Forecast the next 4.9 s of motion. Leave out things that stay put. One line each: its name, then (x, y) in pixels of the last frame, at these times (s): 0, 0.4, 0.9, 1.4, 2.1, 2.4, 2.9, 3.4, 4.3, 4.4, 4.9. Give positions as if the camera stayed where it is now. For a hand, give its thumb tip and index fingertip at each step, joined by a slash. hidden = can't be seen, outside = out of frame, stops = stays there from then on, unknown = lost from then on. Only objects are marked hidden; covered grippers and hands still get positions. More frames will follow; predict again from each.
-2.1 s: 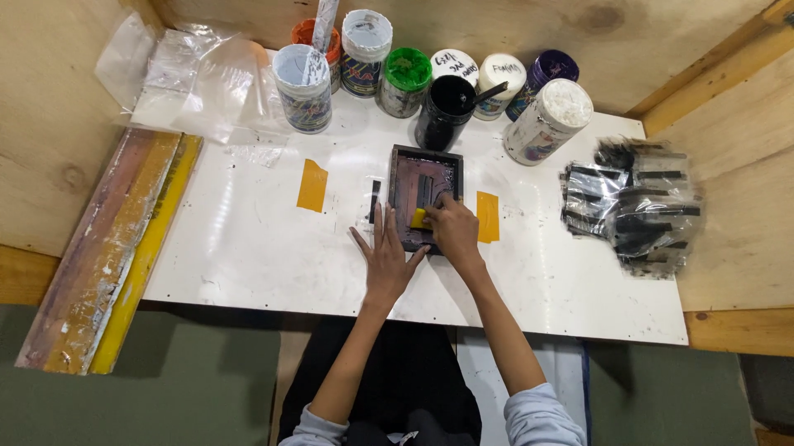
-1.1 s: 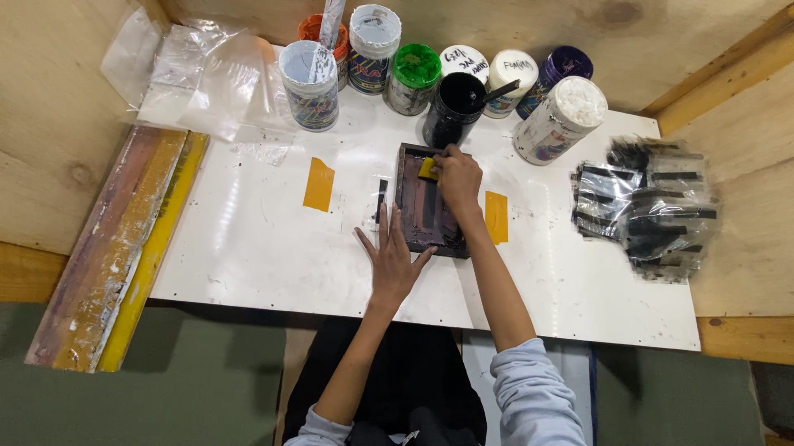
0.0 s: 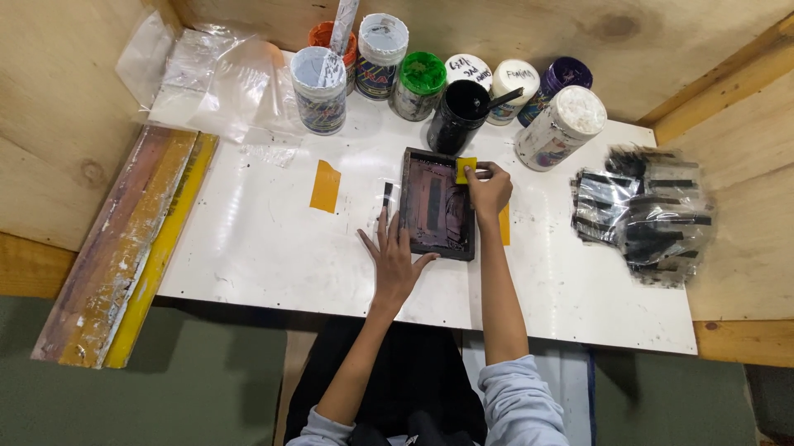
small black screen printing frame: (438, 204) (439, 205) (440, 206) (445, 206) (447, 208) (445, 208) (449, 205) (492, 209) (364, 247) (358, 247) (293, 238)
small yellow squeegee: (465, 170) (467, 178) (473, 179) (477, 182) (477, 183) (478, 183) (481, 183) (528, 194) (392, 207) (385, 207) (315, 197)
left hand: (437, 254)/(409, 232) (437, 254)/(410, 232) (438, 253)/(411, 237) (440, 255)/(413, 240) (443, 257)/(414, 231) (422, 247)/(385, 219) (417, 245)/(382, 223) (414, 254)/(385, 221) (343, 312)/(330, 303) (337, 314)/(324, 304) (289, 304)/(275, 300)
right hand: (467, 170)/(476, 165) (468, 176)/(480, 167) (470, 179)/(489, 171) (467, 190)/(486, 171) (476, 204)/(481, 178) (479, 204)/(483, 180) (482, 203)/(489, 177) (525, 214)/(541, 189) (396, 231)/(396, 207) (388, 230)/(388, 204) (462, 198)/(459, 181)

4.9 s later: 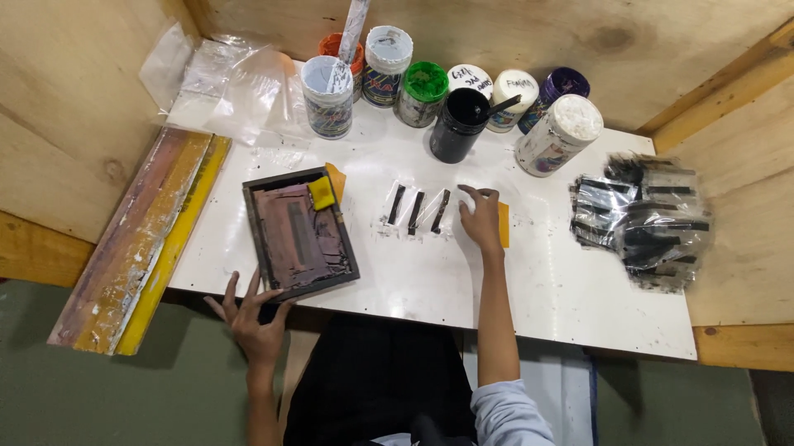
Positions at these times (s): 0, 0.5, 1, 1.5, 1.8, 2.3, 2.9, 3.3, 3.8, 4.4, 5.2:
clear plastic sheet with three black stripes: (416, 211) (434, 209) (550, 201) (620, 215) (614, 212) (611, 211) (609, 211) stops
left hand: (293, 298)/(281, 294) (292, 295)/(278, 288) (294, 295)/(281, 289) (296, 298)/(260, 276) (293, 300)/(254, 278) (294, 301)/(249, 278) (294, 301)/(250, 284) (292, 301)/(254, 288) (290, 301)/(253, 290) (221, 273)/(217, 272) (231, 127)/(243, 110)
right hand: (463, 202)/(460, 186) (475, 202)/(471, 201) (588, 204)/(587, 198) (638, 236)/(643, 230) (631, 246)/(636, 237) (623, 241)/(626, 239) (622, 245)/(626, 239) (621, 241)/(626, 237) (624, 242)/(645, 247) (624, 245)/(634, 238) (618, 238)/(626, 231)

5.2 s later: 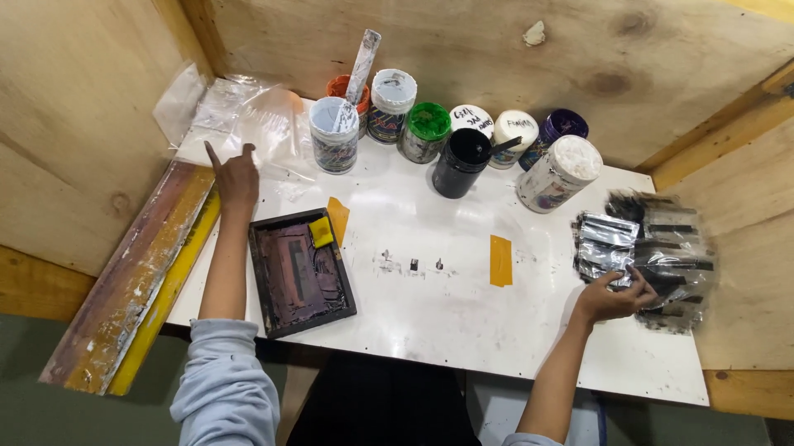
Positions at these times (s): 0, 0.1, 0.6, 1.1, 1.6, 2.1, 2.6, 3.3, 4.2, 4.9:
blank clear plastic sheet: hidden hidden (257, 145) (450, 242) (437, 247) (436, 250) (430, 248) (428, 247) stops
left hand: (240, 163)/(252, 147) (249, 165)/(243, 144) (234, 141)/(243, 127) (435, 258)/(433, 215) (406, 245)/(402, 213) (411, 243)/(402, 213) (400, 242)/(395, 212) (392, 245)/(395, 213) (411, 248)/(411, 217) (413, 248)/(409, 216)
right hand: (624, 277)/(632, 270) (625, 277)/(633, 270) (612, 271)/(618, 265) (501, 221)/(470, 206) (465, 238)/(472, 215) (456, 238)/(469, 212) (454, 243)/(458, 221) (451, 243)/(454, 222) (433, 253)/(438, 228) (431, 256)/(437, 226)

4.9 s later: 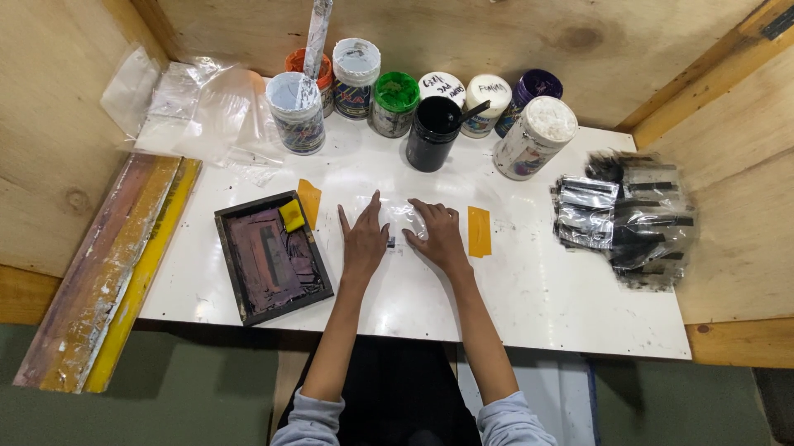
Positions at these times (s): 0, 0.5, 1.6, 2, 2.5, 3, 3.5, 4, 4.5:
small black screen printing frame: (273, 258) (273, 258) (287, 253) (352, 229) (370, 220) stops
small yellow squeegee: (292, 216) (292, 216) (292, 216) (292, 216) (292, 216) (292, 216) (292, 216) (292, 216) (390, 202)
blank clear plastic sheet: (397, 221) (390, 222) (387, 224) (404, 224) (417, 228) stops
left hand: (386, 225)/(379, 192) (379, 243)/(377, 223) (282, 317)/(267, 308) (331, 287)/(320, 278) (347, 273)/(337, 264) (346, 274)/(333, 253) (346, 274)/(332, 252) (346, 275)/(332, 253) (346, 276)/(336, 261)
right hand: (406, 231)/(410, 200) (423, 219)/(419, 196) (422, 222)/(420, 200) (415, 216)/(414, 202) (402, 227)/(410, 211) (399, 234)/(409, 218) (398, 236)/(409, 220) (398, 232)/(413, 217) (400, 200)/(411, 201)

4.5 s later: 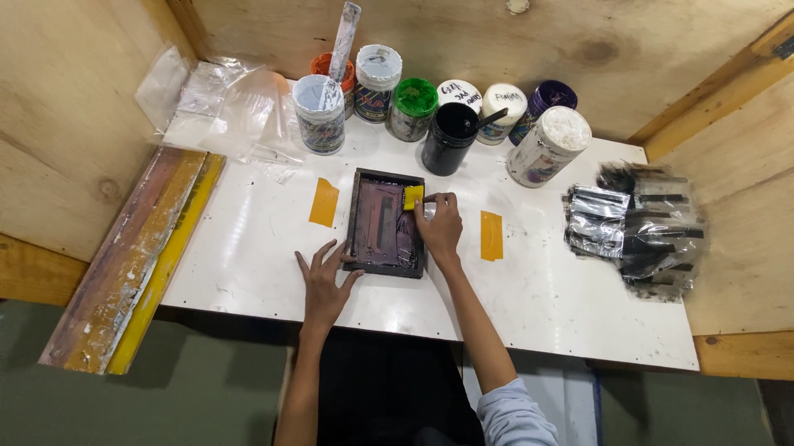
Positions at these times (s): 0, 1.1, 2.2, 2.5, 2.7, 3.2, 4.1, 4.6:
small yellow squeegee: (413, 197) (404, 188) (399, 187) (389, 190) (376, 194) (392, 185) (385, 187) (378, 204)
left hand: (361, 271)/(352, 256) (361, 270)/(347, 245) (360, 270)/(347, 248) (358, 270)/(350, 253) (359, 271)/(352, 256) (364, 274)/(351, 261) (366, 269)/(347, 236) (365, 269)/(347, 237)
right hand: (416, 200)/(426, 201) (413, 196)/(415, 188) (401, 201)/(407, 199) (391, 207)/(401, 200) (381, 210)/(387, 204) (411, 186)/(416, 181) (410, 199)/(409, 188) (405, 216)/(405, 208)

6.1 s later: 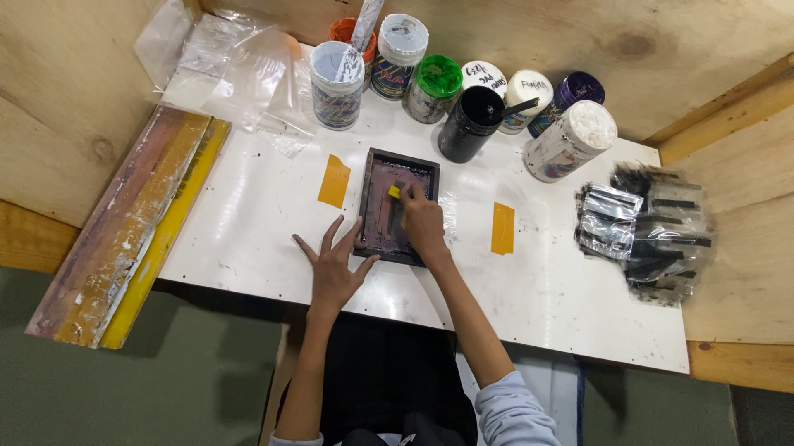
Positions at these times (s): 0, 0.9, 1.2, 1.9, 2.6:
small yellow squeegee: (397, 193) (388, 231) (397, 199) (398, 172) (391, 212)
right hand: (407, 204)/(401, 192) (402, 245)/(391, 232) (407, 207)/(407, 198) (404, 177)/(402, 172) (406, 221)/(396, 211)

